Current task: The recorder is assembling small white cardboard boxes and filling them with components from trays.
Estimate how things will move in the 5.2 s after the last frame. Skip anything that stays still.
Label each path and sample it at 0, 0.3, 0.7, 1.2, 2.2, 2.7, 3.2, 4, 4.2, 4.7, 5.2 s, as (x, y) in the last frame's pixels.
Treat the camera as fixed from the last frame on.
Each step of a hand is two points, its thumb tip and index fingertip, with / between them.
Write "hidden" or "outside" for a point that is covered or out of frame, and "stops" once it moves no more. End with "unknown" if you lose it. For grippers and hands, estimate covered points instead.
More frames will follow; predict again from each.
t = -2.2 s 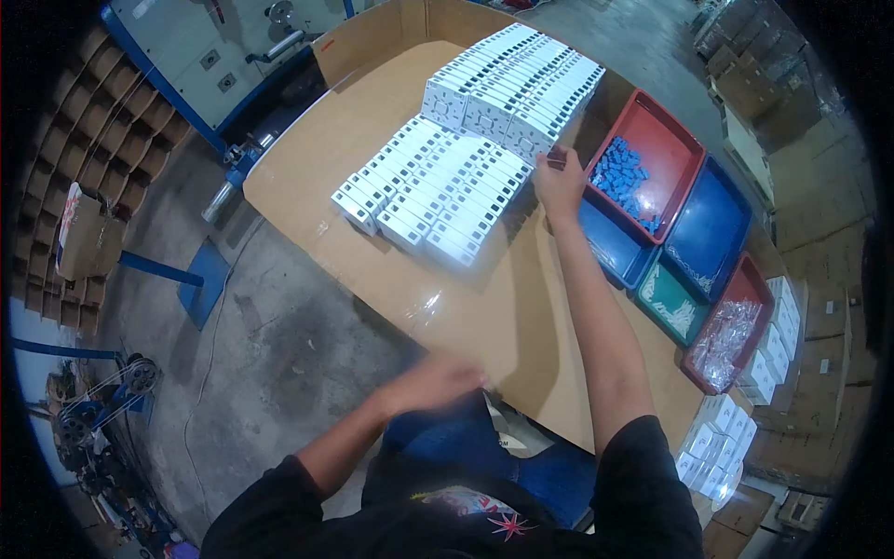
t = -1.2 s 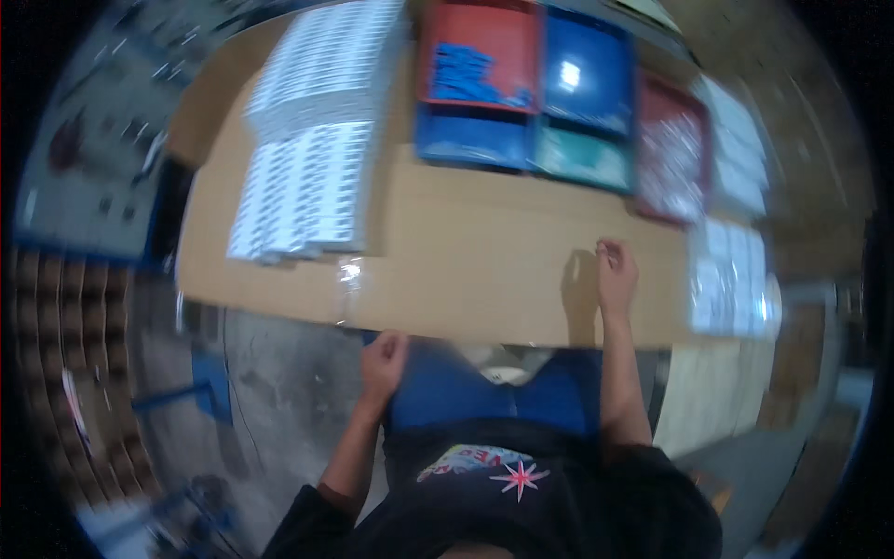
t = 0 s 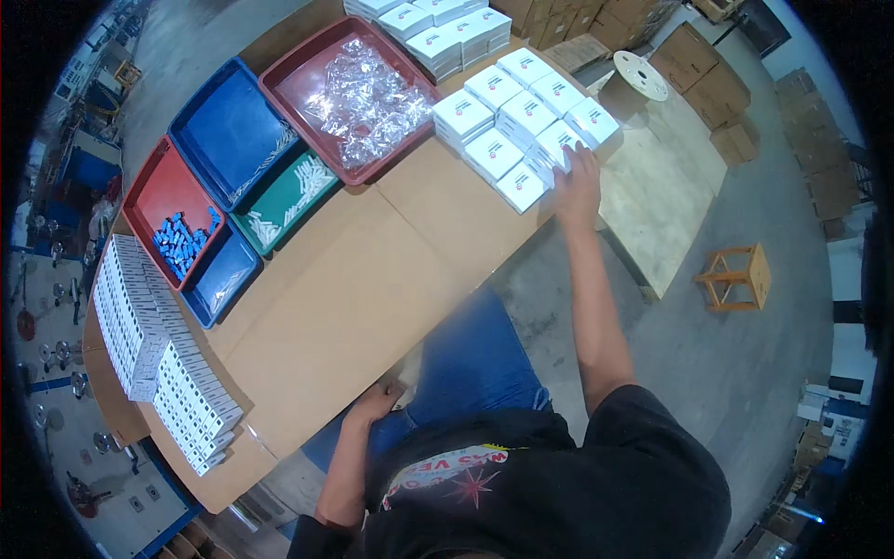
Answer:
white square box base: (557, 150) (545, 167) (519, 197) (355, 324) (363, 378) (369, 385) (368, 393) (361, 408) (364, 407) (363, 403) (326, 358)
white square box lid: (562, 143) (549, 161) (524, 191) (361, 320) (368, 370) (371, 378) (370, 387) (363, 402) (365, 400) (367, 398) (364, 347)
left hand: (402, 387)/(396, 383) (403, 385)/(397, 382) (409, 380)/(410, 369) (355, 310)/(347, 274) (354, 325)/(376, 312) (371, 334)/(388, 327) (367, 341)/(383, 331) (359, 352)/(378, 343) (365, 351)/(380, 341) (351, 344)/(368, 331) (318, 342)/(326, 322)
right hand: (558, 170)/(568, 149) (567, 171)/(573, 151) (527, 212)/(534, 184) (382, 350)/(377, 316) (369, 371)/(355, 360) (370, 379)/(357, 371) (369, 391)/(355, 378) (369, 399)/(354, 390) (370, 399)/(355, 389) (367, 397)/(355, 387) (363, 329)/(375, 319)

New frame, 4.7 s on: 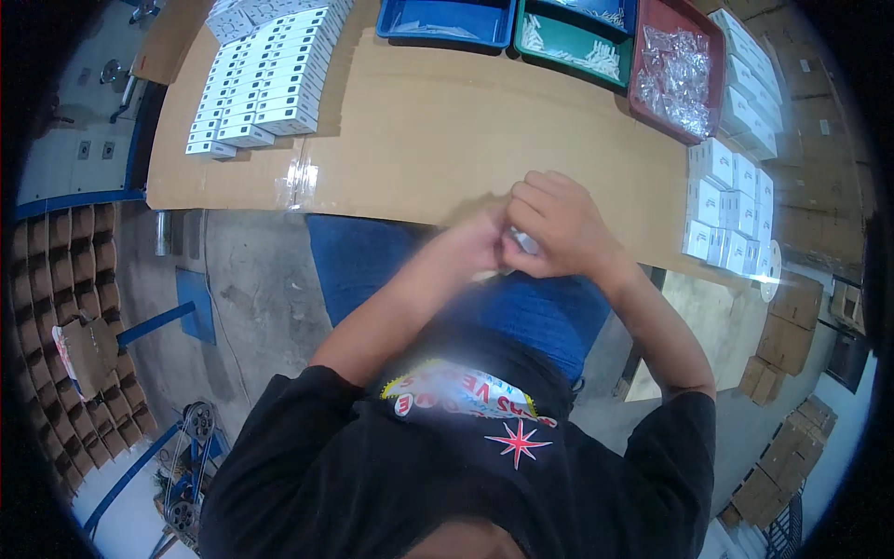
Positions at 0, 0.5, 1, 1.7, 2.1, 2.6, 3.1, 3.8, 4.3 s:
white square box base: (521, 243) (489, 171) (481, 153) stops
white square box lid: (528, 243) (567, 204) (546, 181) (552, 182) stops
small clear plastic bag: hidden hidden hidden hidden hidden hidden (686, 112) (623, 142) (506, 183)
left hand: (528, 187)/(546, 195) (480, 152)/(496, 147) (472, 180)/(455, 128) (457, 194)/(448, 156) (453, 193)/(441, 158) (452, 193)/(440, 159) (452, 190)/(441, 157) (444, 175)/(432, 150) (500, 173)/(503, 166)
right hand: (513, 241)/(525, 224) (550, 189)/(576, 195) (523, 194)/(541, 191) (561, 178)/(568, 175) (636, 141)/(640, 143) (661, 115)/(675, 115) (667, 114)/(673, 116) (626, 154)/(621, 147) (511, 185)/(510, 177)

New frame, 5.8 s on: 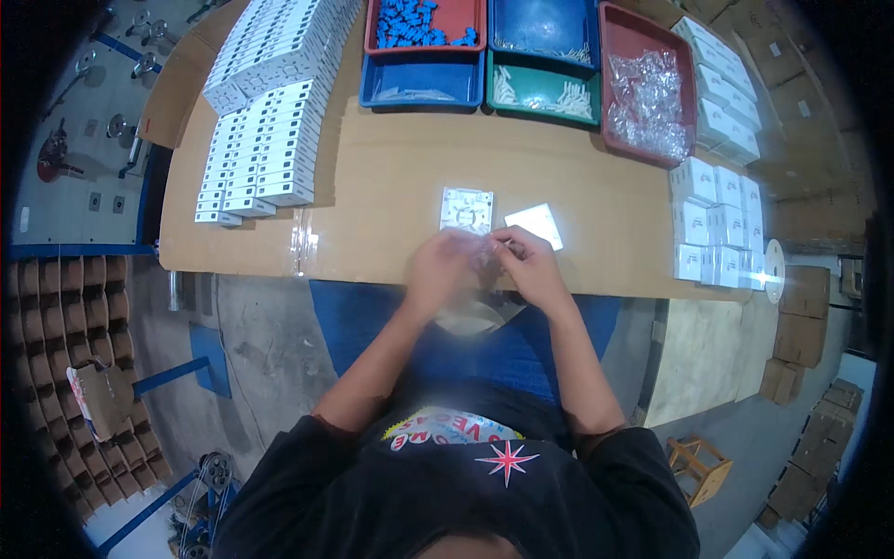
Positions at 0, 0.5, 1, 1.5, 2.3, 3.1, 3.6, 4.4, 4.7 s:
small clear plastic bag: (485, 250) (437, 228) (441, 225) (447, 221) (463, 228) (460, 235) (456, 238) (462, 227) (447, 232)
white plastic wall plug: hidden hidden (545, 101) (539, 143) (470, 219) (463, 233) hidden hidden hidden
left hand: (475, 245)/(475, 241) (427, 226)/(436, 228) (429, 222)/(438, 224) (438, 220)/(444, 216) (453, 228)/(454, 222) (452, 228)/(453, 221) (447, 223)/(449, 214) (447, 224)/(449, 221) (438, 225)/(443, 227)
right hand: (491, 244)/(488, 242) (551, 111)/(552, 106) (541, 109)/(547, 103) (543, 142)/(547, 139) (476, 221)/(484, 218) (458, 242)/(466, 230) (466, 238)/(465, 232) (484, 218)/(483, 212) (550, 111)/(550, 106)

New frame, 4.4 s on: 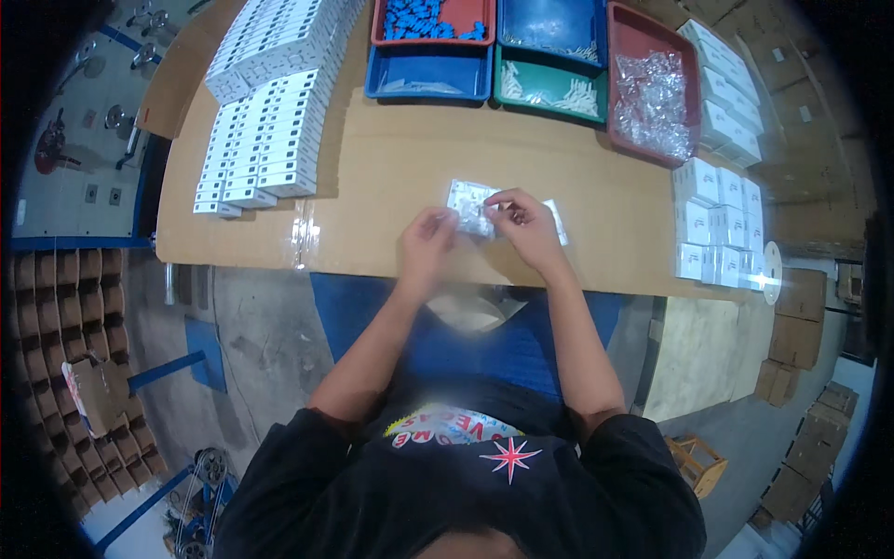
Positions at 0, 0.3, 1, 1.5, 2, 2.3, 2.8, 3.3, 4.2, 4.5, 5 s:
small clear plastic bag: (468, 221) (452, 225) (454, 217) (459, 218) (463, 220) (467, 222) (459, 230) (464, 226) (449, 228) stops
white plastic wall plug: hidden hidden (544, 96) (529, 156) (474, 219) (471, 218) hidden hidden hidden hidden hidden
small metal screw: hidden hidden hidden hidden hidden hidden hidden hidden hidden (545, 44) (524, 145)
right hand: (491, 212)/(490, 206) (558, 108)/(558, 102) (547, 98)/(551, 98) (535, 154)/(530, 152) (479, 218)/(480, 211) (474, 219)/(477, 215) (459, 231)/(463, 223) (472, 223)/(474, 217) (551, 50)/(543, 46) (550, 46)/(545, 43) (525, 145)/(526, 138)

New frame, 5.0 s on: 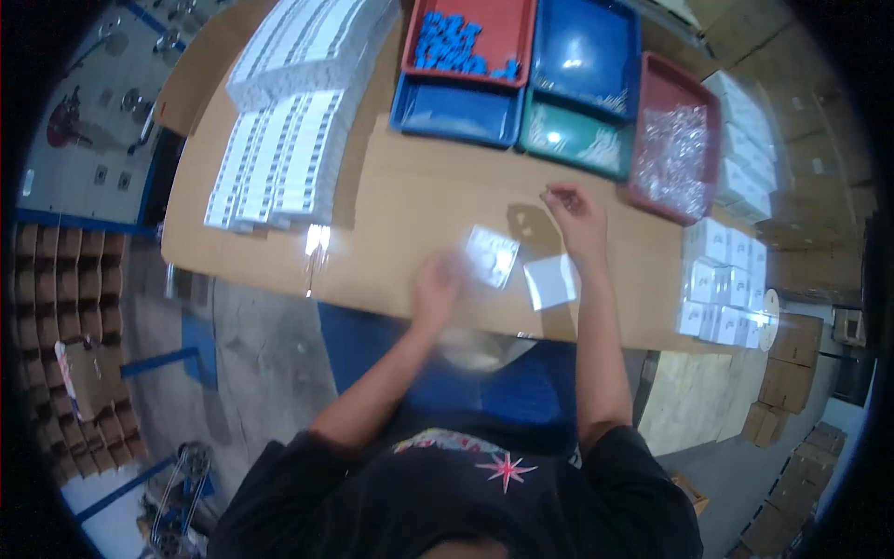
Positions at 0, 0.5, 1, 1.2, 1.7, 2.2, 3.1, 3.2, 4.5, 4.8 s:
small metal screw: (543, 194) (485, 260) (480, 260) hidden hidden hidden hidden hidden hidden hidden
small metal screw: hidden hidden hidden hidden hidden hidden (554, 86) (553, 86) (487, 266) (489, 264)
right hand: (544, 195)/(546, 188) (487, 262)/(490, 256) (484, 264)/(485, 260) (480, 268)/(479, 260) (487, 266)/(484, 256) (566, 135)/(567, 131) (557, 90)/(555, 86) (558, 89)/(557, 86) (491, 269)/(491, 263) (494, 266)/(494, 261)

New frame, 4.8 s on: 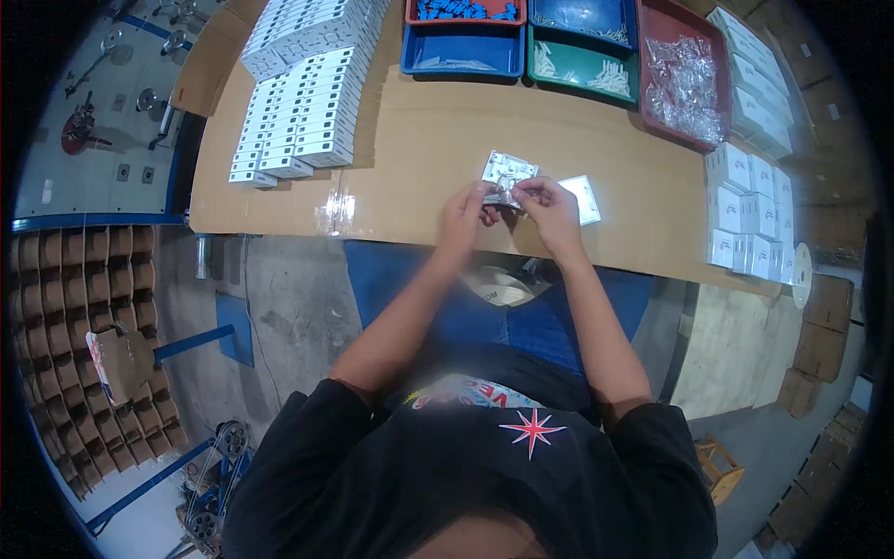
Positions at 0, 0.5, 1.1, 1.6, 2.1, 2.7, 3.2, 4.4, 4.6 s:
thin clear plastic sleeve: hidden hidden hidden hidden hidden hidden (491, 66) (523, 171) (519, 187)
right hand: (515, 192)/(515, 187) (512, 193)/(514, 190) (505, 199)/(506, 193) (511, 195)/(515, 192) (512, 193)/(514, 189) (509, 73)/(510, 69) (501, 68)/(501, 70) (530, 170)/(529, 169) (528, 187)/(526, 187)

